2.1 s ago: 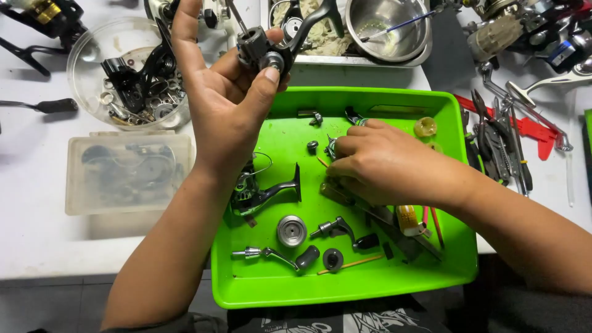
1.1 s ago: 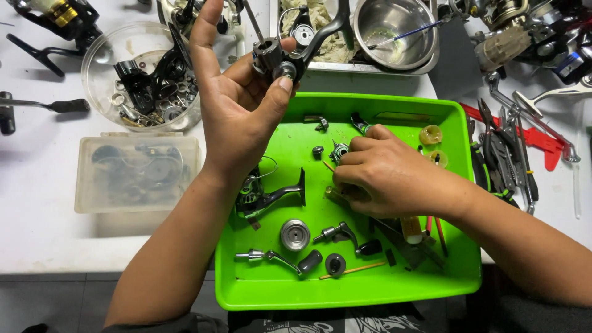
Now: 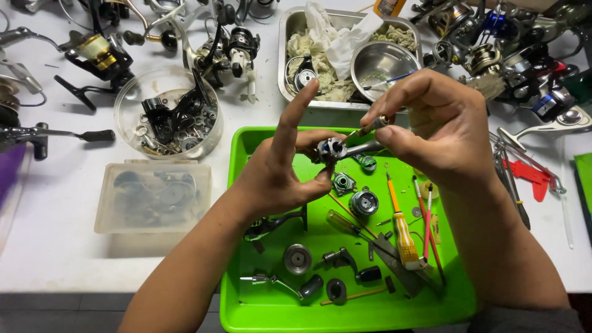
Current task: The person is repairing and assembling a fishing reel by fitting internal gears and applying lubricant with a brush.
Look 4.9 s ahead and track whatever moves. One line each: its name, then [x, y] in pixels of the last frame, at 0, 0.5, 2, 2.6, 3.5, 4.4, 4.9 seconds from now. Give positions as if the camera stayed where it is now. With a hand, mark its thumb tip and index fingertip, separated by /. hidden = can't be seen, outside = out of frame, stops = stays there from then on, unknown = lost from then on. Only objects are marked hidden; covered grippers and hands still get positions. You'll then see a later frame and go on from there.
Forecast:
small metal pinion gear: [379, 122] [384, 120] [368, 117] [371, 114] [371, 115] [348, 131] [336, 140]
left hand: [331, 177]/[310, 87] [329, 178]/[313, 89] [326, 172]/[330, 127] [326, 169]/[339, 132] [326, 169]/[332, 138] [325, 168]/[318, 123] [325, 168]/[320, 123]
right hand: [375, 131]/[386, 115] [380, 130]/[391, 114] [360, 124]/[371, 112] [360, 119]/[376, 114] [360, 121]/[376, 114] [347, 136]/[344, 126] [339, 140]/[337, 131]

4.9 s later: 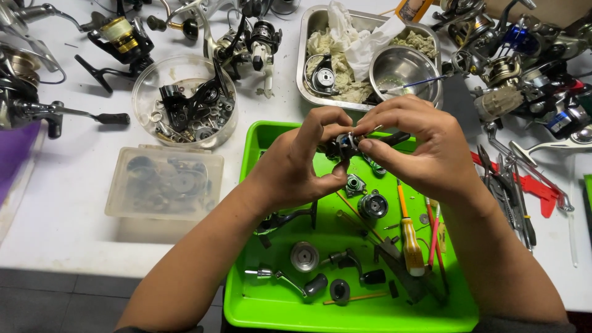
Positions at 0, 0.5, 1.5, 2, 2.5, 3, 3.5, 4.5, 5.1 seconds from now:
dark grey fishing reel body with shaft: [346, 145] [345, 143] [341, 131] [342, 135] [338, 131] [341, 140] stops
thin wooden stick: [358, 215] [358, 215] [358, 215] [358, 215] [402, 227] [452, 97] [419, 126] [418, 134] [409, 137]
left hand: [342, 168]/[343, 123] [341, 168]/[347, 121] [342, 153]/[331, 99] [341, 153]/[329, 98] [336, 157]/[328, 99] [336, 166]/[335, 104] [337, 169]/[335, 107] [338, 169]/[343, 109] [334, 167]/[343, 108]
right hand: [360, 141]/[358, 132] [360, 143]/[358, 132] [460, 121]/[469, 108] [388, 233]/[390, 240] [412, 245]/[407, 231] [393, 126]/[394, 117] [375, 141]/[372, 134] [370, 143]/[367, 140] [369, 143]/[367, 140]

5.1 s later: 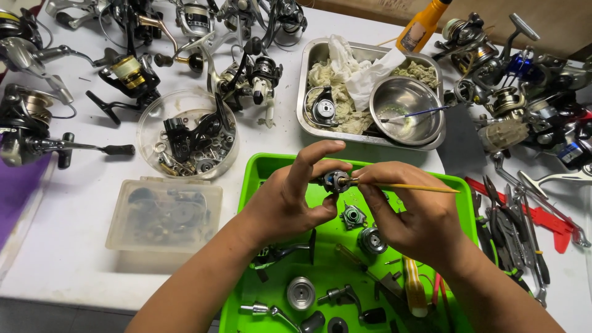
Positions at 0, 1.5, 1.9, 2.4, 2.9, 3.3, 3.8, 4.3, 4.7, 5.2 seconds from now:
dark grey fishing reel body with shaft: [337, 182] [338, 184] [339, 187] [339, 185] [339, 184] [339, 177] [337, 174] [330, 166] [332, 172] [318, 150]
thin wooden stick: [401, 186] [417, 185] [405, 194] [408, 184] [405, 185] [426, 180] [420, 162] [408, 163] [435, 154] [363, 215]
left hand: [331, 203]/[338, 149] [331, 206]/[339, 148] [333, 207]/[343, 150] [332, 207]/[342, 148] [331, 206]/[343, 148] [334, 202]/[335, 140] [337, 194]/[335, 136] [334, 185]/[326, 133] [336, 186]/[331, 130] [324, 161]/[301, 118]
right hand: [363, 185]/[361, 182] [374, 188]/[370, 179] [367, 191]/[361, 189] [370, 186]/[363, 182] [367, 186]/[364, 182] [379, 179]/[379, 172] [378, 170]/[375, 164] [370, 164]/[367, 162] [392, 158]/[390, 154] [369, 257]/[387, 252]

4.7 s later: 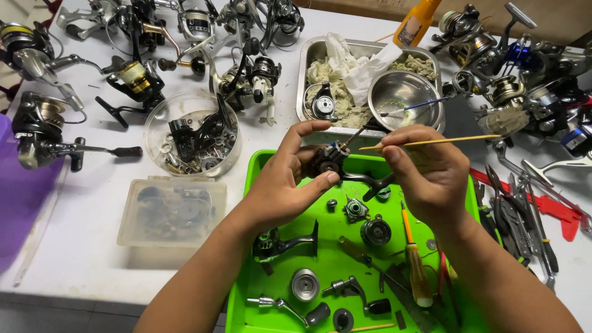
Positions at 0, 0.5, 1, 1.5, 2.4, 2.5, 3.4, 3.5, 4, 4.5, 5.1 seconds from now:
dark grey fishing reel body with shaft: [330, 163] [316, 143] [337, 178] [340, 177] [337, 179] [338, 179] [338, 182] [338, 182] [338, 181] [337, 180] [310, 146]
thin wooden stick: [430, 142] [362, 205] [305, 259] stops
left hand: [334, 176]/[327, 122] [321, 153]/[299, 113] [340, 187]/[339, 140] [344, 190]/[337, 137] [336, 184]/[338, 137] [337, 184]/[339, 138] [336, 189]/[342, 142] [336, 190]/[342, 143] [337, 190]/[342, 143] [336, 189]/[342, 143] [314, 155]/[294, 108]
right hand: [389, 147]/[387, 144] [369, 244]/[387, 240] [365, 177]/[367, 169] [364, 173]/[369, 174] [360, 172]/[366, 174] [360, 173]/[366, 177] [358, 175]/[369, 181] [358, 177]/[367, 180] [359, 176]/[368, 180] [358, 175]/[367, 178] [331, 175]/[337, 150]

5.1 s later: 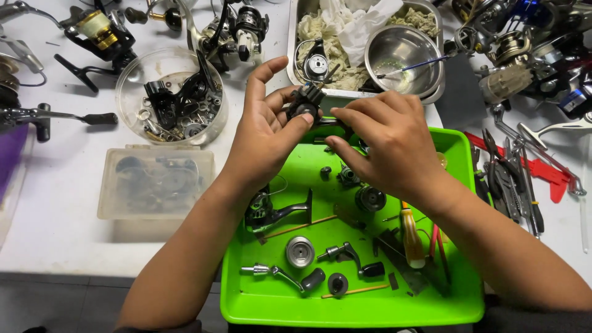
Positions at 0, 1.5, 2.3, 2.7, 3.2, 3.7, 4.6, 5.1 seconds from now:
dark grey fishing reel body with shaft: [306, 106] [296, 156] stops
white tissue piece: [335, 14] [335, 14] [330, 6] outside outside outside outside outside
left hand: [310, 116]/[287, 64] [212, 66]/[247, 35] [291, 21]/outside outside outside outside outside outside
right hand: [327, 139]/[334, 112] [321, 153]/[322, 147] [326, 1]/[346, 0] outside outside outside outside outside

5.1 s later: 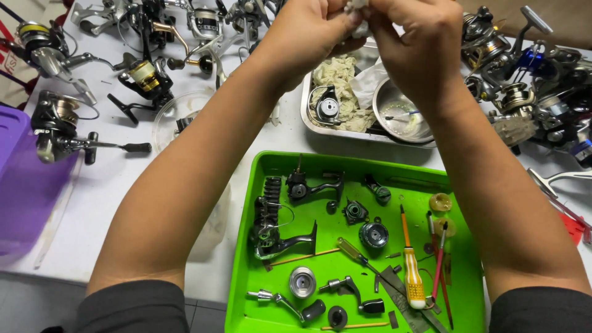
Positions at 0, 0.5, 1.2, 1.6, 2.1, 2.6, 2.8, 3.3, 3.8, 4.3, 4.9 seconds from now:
white tissue piece: [356, 16] [331, 18] [352, 52] [352, 52] [352, 52] [352, 52] [352, 52] hidden hidden hidden hidden
round clear plastic tub of parts: [183, 125] [183, 125] [183, 125] [189, 129] [190, 125] [167, 114] [211, 125] [336, 123] [402, 94] [379, 105] [374, 106]
glossy black reel frame: [186, 124] [186, 124] [186, 124] [186, 132] [189, 115] [178, 103] [215, 113] [333, 119] [400, 82] [377, 105] [373, 110]
left hand: [364, 14]/[370, 8] [308, 40]/[297, 21] [145, 116]/[146, 101] [162, 136]/[153, 108] [145, 127]/[153, 101] [106, 119]/[113, 90] [147, 120]/[152, 87] [285, 111]/[295, 83] [361, 80]/[361, 53] [344, 100]/[349, 68] [335, 106]/[342, 65]
right hand: [369, 4]/[365, 19] [356, 13]/[365, 18] [291, 44]/[291, 41] [212, 116]/[224, 118] [215, 101]/[229, 104] [213, 104]/[205, 88] [257, 107]/[239, 92] [392, 110]/[369, 83] [462, 85]/[440, 56] [424, 103]/[409, 80] [416, 107]/[404, 84]

